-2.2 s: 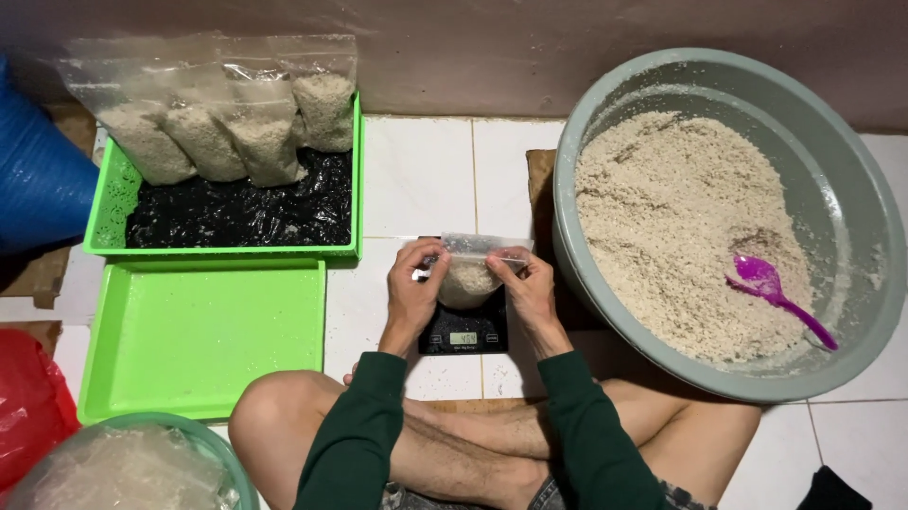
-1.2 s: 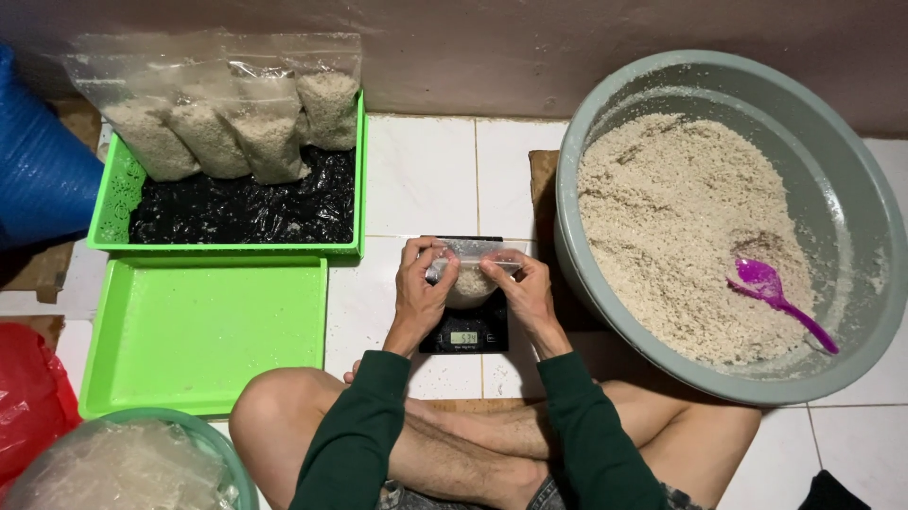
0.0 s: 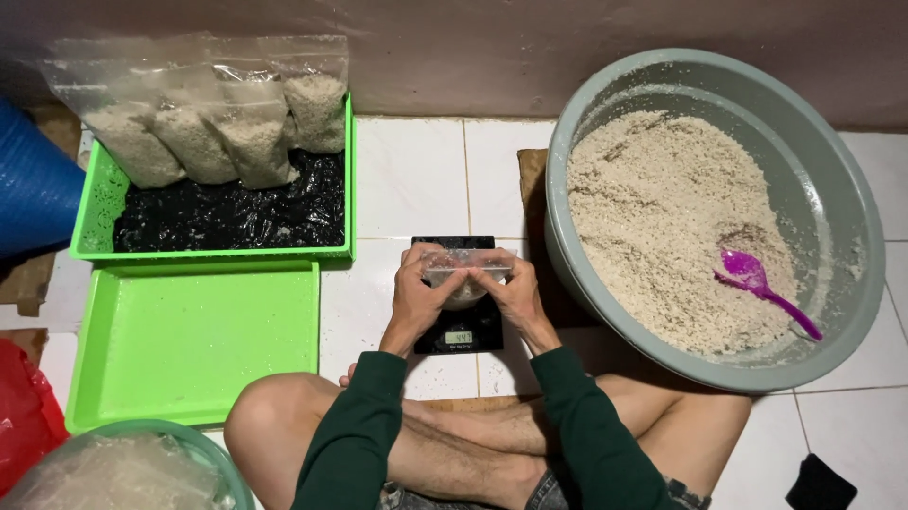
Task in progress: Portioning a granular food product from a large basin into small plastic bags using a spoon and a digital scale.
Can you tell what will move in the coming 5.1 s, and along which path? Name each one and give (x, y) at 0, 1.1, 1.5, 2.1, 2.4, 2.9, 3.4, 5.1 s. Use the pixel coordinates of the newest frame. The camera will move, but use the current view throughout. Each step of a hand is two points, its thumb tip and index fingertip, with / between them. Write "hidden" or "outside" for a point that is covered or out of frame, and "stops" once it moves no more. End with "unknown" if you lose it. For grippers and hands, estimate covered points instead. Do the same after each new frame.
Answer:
clear zip bag of pale grains: (465, 278) (466, 276) (466, 274) (465, 270) (459, 278) (437, 261) (405, 246) (331, 126)
left hand: (466, 276)/(457, 271) (467, 272)/(459, 269) (465, 272)/(456, 267) (446, 265)/(438, 263) (442, 277)/(434, 274) (488, 343)/(412, 283) (445, 304)/(395, 274) (320, 147)/(289, 118)
right hand: (461, 272)/(467, 262) (489, 268)/(495, 263) (502, 265)/(506, 260) (501, 266)/(506, 263) (493, 275)/(498, 274) (474, 289)/(480, 288) (506, 358)/(507, 328) unknown

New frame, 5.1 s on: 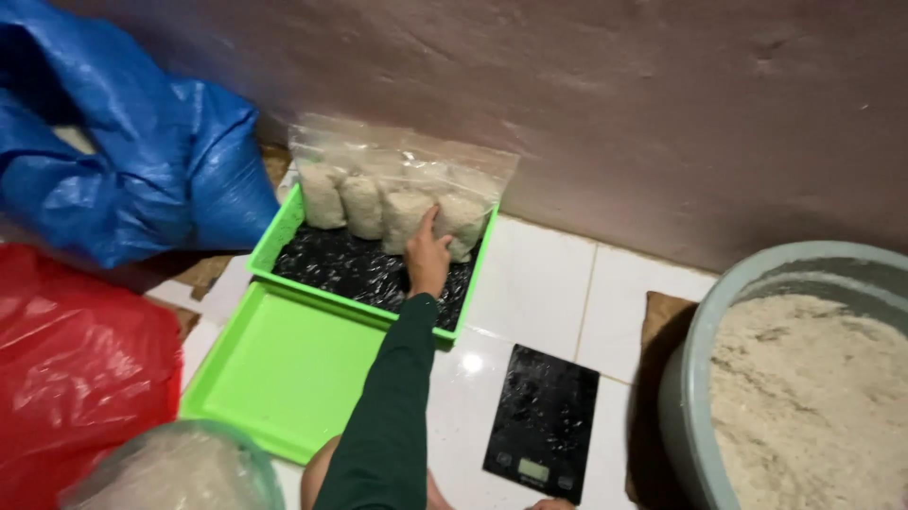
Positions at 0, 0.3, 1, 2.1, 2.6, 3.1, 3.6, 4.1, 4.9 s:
clear plastic zip bag: hidden hidden hidden (223, 450) (572, 463) (576, 465) (575, 471) (579, 447) (569, 466)
left hand: (451, 239)/(436, 210) (446, 258)/(440, 244) outside (289, 498)/(131, 464) outside/(564, 392) outside/(593, 411) outside/(591, 429) (583, 501)/(556, 381) outside/(578, 417)

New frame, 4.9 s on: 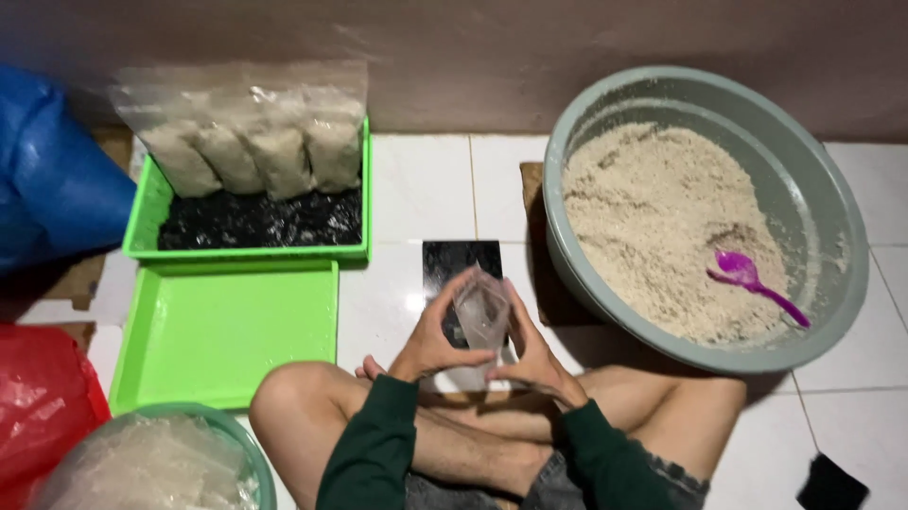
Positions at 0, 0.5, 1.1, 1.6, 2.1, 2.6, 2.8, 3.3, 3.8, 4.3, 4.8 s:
clear plastic zip bag: (481, 315) (508, 318) (510, 340) (511, 341) (508, 347) (520, 314) (518, 321) (500, 304) (473, 321) (590, 292) (662, 221)
purple plastic spoon: (752, 283) (752, 283) (752, 283) (752, 283) (752, 283) (752, 283) (752, 283) (752, 283) (752, 283) (752, 283) (764, 255)
left hand: (496, 359)/(477, 273) (481, 340)/(466, 254) (461, 293)/(470, 297) (454, 287)/(468, 293) (457, 290)/(462, 294) (463, 291)/(466, 300) (465, 296)/(465, 309) (488, 354)/(468, 258) (501, 356)/(480, 270) (628, 349)/(620, 232) (687, 258)/(657, 163)
right hand: (483, 385)/(508, 280) (477, 346)/(515, 271) (469, 360)/(518, 298) (481, 368)/(513, 298) (483, 377)/(504, 307) (487, 337)/(536, 271) (484, 346)/(526, 281) (474, 333)/(521, 257) (467, 360)/(487, 277) (597, 349)/(597, 219) (760, 249)/(765, 245)

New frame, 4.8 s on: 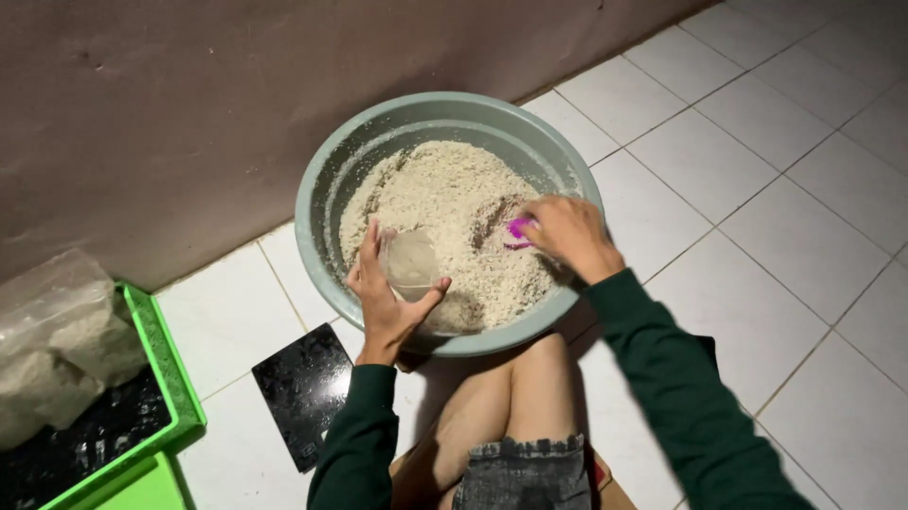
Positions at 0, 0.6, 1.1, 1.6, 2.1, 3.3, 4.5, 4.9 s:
purple plastic spoon: (526, 231) (542, 215) (543, 194) (523, 218) (536, 224) (463, 214) (457, 211) (556, 183)
right hand: (521, 229)/(527, 220) (555, 206)/(563, 198) (550, 191)/(565, 196) (530, 217)/(548, 217) (554, 219)/(566, 236) (487, 222)/(507, 224) (494, 221)/(504, 224) (576, 188)/(586, 190)

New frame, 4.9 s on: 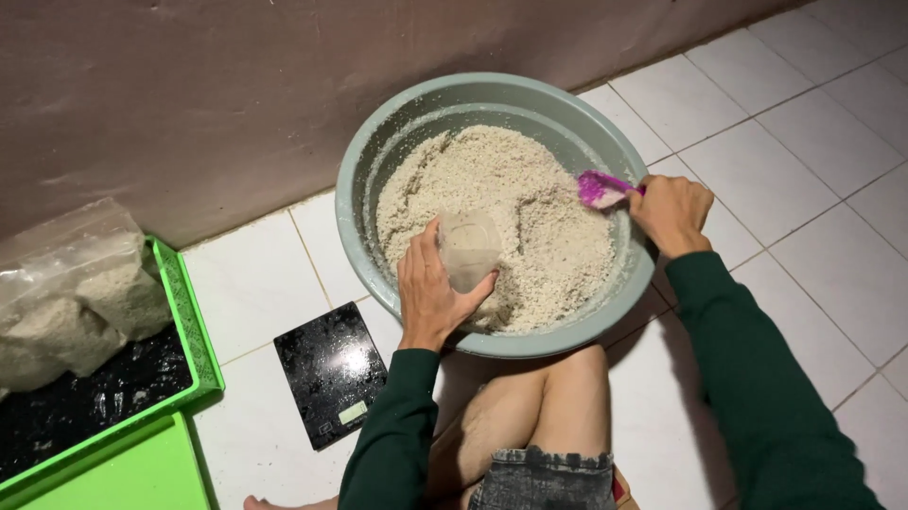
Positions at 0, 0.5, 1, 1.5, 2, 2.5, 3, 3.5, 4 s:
purple plastic spoon: (611, 186) (561, 220) (582, 232) (557, 207) (526, 217) (521, 218) (513, 224) (515, 218) (591, 206)
right hand: (633, 194)/(643, 197) (580, 220)/(590, 227) (604, 235)/(609, 243) (586, 220)/(585, 229) (554, 232)/(562, 232) (549, 236)/(561, 231) (544, 238)/(561, 236) (555, 231)/(559, 226) (609, 209)/(617, 215)

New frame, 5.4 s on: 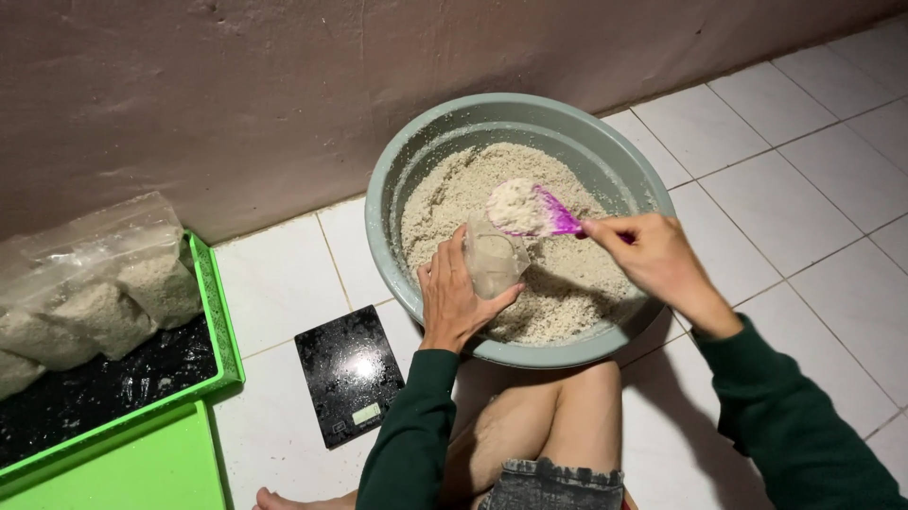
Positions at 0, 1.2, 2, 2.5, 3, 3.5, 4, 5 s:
purple plastic spoon: (560, 220) (530, 232) (606, 203) (591, 230) (581, 260) (583, 216) (551, 224) (531, 231)
right hand: (591, 230)/(579, 237) (563, 249)/(571, 246) (631, 219)/(644, 221) (607, 234)/(615, 244) (607, 260)/(605, 265) (613, 231)/(609, 228) (578, 241)/(575, 234) (571, 238)/(574, 238)

